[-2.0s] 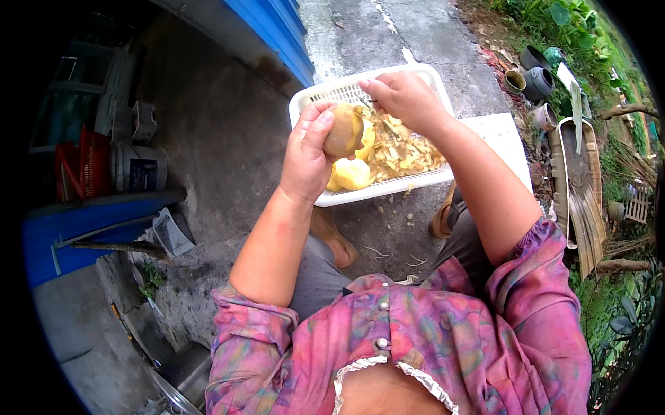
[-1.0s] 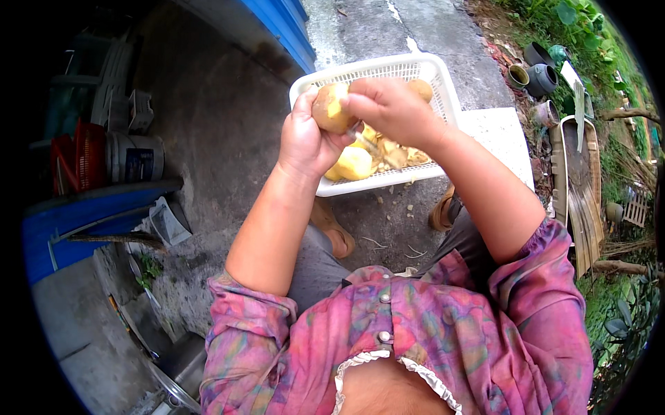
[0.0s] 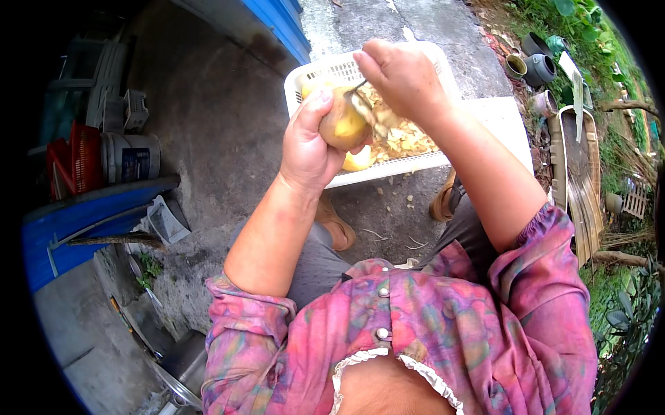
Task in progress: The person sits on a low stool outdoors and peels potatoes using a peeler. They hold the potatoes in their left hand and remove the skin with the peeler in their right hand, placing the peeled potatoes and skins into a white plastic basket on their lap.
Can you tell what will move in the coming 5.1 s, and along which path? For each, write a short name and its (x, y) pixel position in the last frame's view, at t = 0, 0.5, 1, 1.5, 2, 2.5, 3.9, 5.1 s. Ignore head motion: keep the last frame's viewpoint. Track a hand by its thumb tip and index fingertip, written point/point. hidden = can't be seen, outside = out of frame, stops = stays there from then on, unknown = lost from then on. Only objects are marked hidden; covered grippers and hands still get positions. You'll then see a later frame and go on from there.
metal vegetable peeler: (362, 93) (382, 78) (391, 70) (365, 91) (382, 77) (390, 72) (378, 82) (362, 97)
right hand: (361, 54)/(375, 59) (380, 45)/(394, 54) (388, 39)/(398, 45) (362, 53)/(382, 59) (376, 41)/(393, 49) (388, 38)/(400, 43) (370, 47)/(385, 53) (354, 57)/(372, 59)

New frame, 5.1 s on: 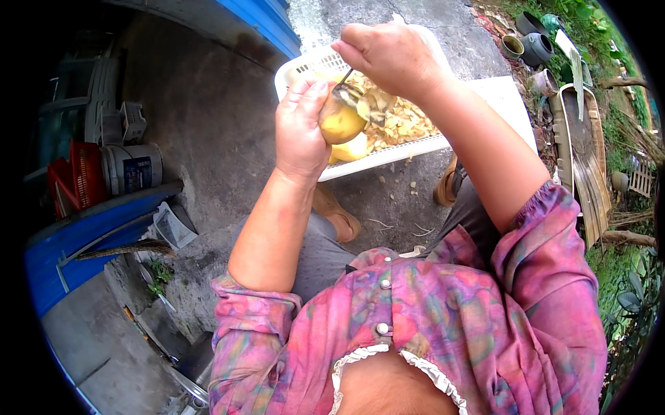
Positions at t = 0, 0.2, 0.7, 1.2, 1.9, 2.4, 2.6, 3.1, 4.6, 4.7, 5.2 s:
large oval potato: (342, 117) (340, 113) (334, 113) (326, 107) (327, 108) (336, 105) (343, 97) (340, 100) (334, 93) (334, 93) (344, 99)
metal vegetable peeler: (349, 85) (375, 54) (345, 84) (361, 63) (342, 88) (347, 83) (356, 74) (372, 51) (361, 62) (355, 67) (376, 49)
left hand: (316, 82)/(332, 79) (314, 82)/(331, 79) (311, 82)/(329, 77) (302, 80)/(324, 78) (303, 75)/(333, 69) (304, 76)/(334, 70) (347, 104)/(357, 75) (353, 131)/(353, 78) (353, 117)/(346, 71) (352, 113)/(344, 69) (360, 124)/(358, 84)
right hand: (337, 46)/(356, 45) (366, 24)/(380, 26) (342, 42)/(364, 45) (359, 28)/(379, 33) (335, 43)/(359, 46) (342, 42)/(359, 44) (348, 33)/(369, 38) (368, 23)/(383, 29) (364, 26)/(379, 34) (357, 32)/(372, 40) (382, 18)/(398, 25)

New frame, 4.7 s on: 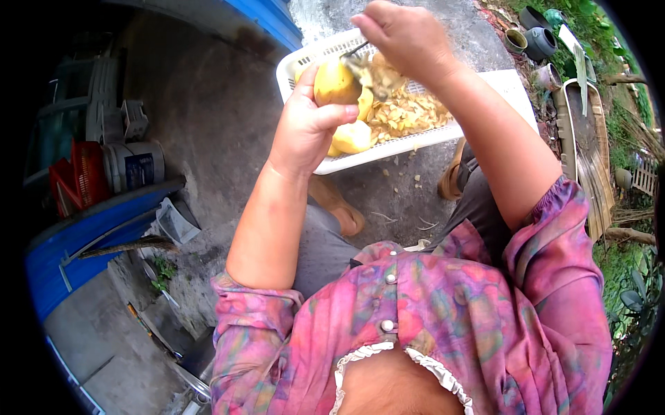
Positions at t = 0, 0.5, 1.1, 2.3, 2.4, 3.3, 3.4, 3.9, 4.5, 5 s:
large oval potato: (337, 84) (347, 90) (337, 88) (344, 89) (350, 94) (342, 91) (340, 89) (341, 104) (350, 104) (341, 93)
metal vegetable peeler: (357, 58) (379, 40) (352, 72) (345, 91) (372, 44) (380, 39) (367, 42) (341, 100) (378, 44) (345, 91)
left hand: (356, 105)/(347, 60) (364, 115)/(361, 75) (358, 114)/(356, 74) (367, 114)/(357, 75) (371, 118)/(359, 79) (367, 117)/(363, 73) (348, 104)/(357, 79) (310, 75)/(343, 69) (309, 73)/(354, 73) (367, 119)/(357, 77)
right hand: (360, 23)/(375, 31) (385, 9)/(401, 16) (356, 23)/(371, 27) (336, 46)/(356, 41) (359, 24)/(376, 26) (384, 5)/(395, 9) (376, 5)/(387, 10) (335, 56)/(352, 54) (374, 16)/(391, 20) (332, 48)/(352, 49)

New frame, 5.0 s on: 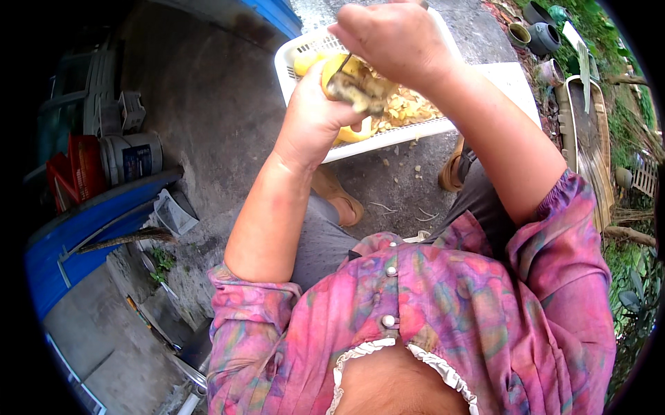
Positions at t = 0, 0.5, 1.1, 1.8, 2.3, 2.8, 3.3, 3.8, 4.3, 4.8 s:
large oval potato: (342, 79) (353, 86) (346, 78) (341, 82) (333, 85) (326, 88) (320, 57) (341, 76) (335, 76) (351, 80)
metal vegetable peeler: (346, 77) (368, 41) (371, 33) (357, 53) (347, 69) (343, 69) (374, 41) (371, 49) (399, 48) (388, 36)
left hand: (369, 106)/(359, 63) (372, 113)/(364, 65) (366, 114)/(360, 64) (353, 109)/(355, 58) (302, 57)/(345, 48) (302, 59)/(344, 51) (323, 64)/(307, 28) (359, 96)/(353, 58) (355, 96)/(341, 63) (373, 105)/(363, 64)
right hand: (333, 32)/(354, 34) (355, 12)/(373, 17) outside/(385, 5) (348, 19)/(369, 23) (335, 26)/(356, 30) (337, 25)/(355, 27) (355, 31)/(346, 55) (346, 37)/(342, 54) (390, 31)/(402, 34) (385, 7)/(401, 17)

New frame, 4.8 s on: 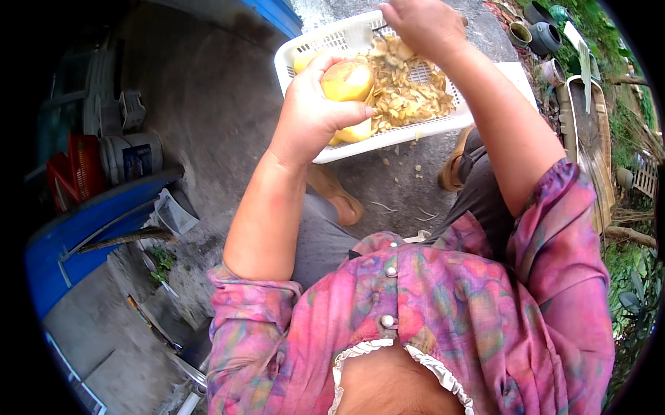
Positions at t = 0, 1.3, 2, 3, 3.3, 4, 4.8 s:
large oval potato: (347, 82) (346, 85) (321, 64) (359, 68) (347, 64) (317, 60) (277, 65)
metal vegetable peeler: (384, 37) (374, 34) (364, 55) (392, 54) (396, 44) (429, 35) (420, 49)
left hand: (369, 107)/(360, 66) (370, 120)/(358, 61) (326, 75)/(330, 47) (323, 57)/(356, 48) (308, 56)/(345, 45) (285, 46)/(316, 40) (251, 56)/(277, 47)
right hand: (381, 8)/(398, 17) (376, 3)/(390, 11) (347, 25)/(369, 33) (369, 20)/(385, 26) (375, 12)/(393, 21) (413, 10)/(423, 21) (404, 35)/(414, 42)

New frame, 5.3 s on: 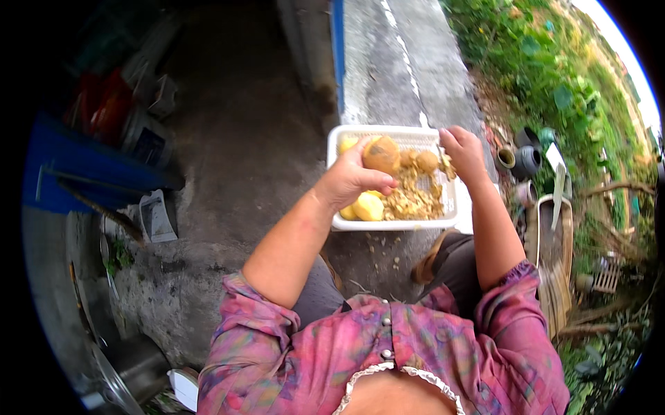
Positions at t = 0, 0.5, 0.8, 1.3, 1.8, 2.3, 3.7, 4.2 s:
large oval potato: (381, 157) (394, 177) (399, 181) (395, 176) (396, 173) (392, 171) (392, 171) (393, 161)
metal vegetable peeler: (445, 159) (400, 181) (426, 152) (421, 149) (419, 148) (410, 155) (400, 161) (411, 161)
left hand: (390, 179)/(395, 144) (402, 204)/(405, 170) (406, 207)/(409, 170) (402, 201)/(404, 164) (403, 199)/(404, 158) (400, 194)/(402, 160) (395, 176)/(408, 163) (396, 167)/(390, 148)
right hand: (441, 131)/(443, 139) (404, 147)/(417, 155) (432, 124)/(440, 136) (428, 124)/(438, 135) (423, 121)/(428, 132) (417, 123)/(429, 135) (407, 130)/(419, 140) (412, 135)/(420, 144)

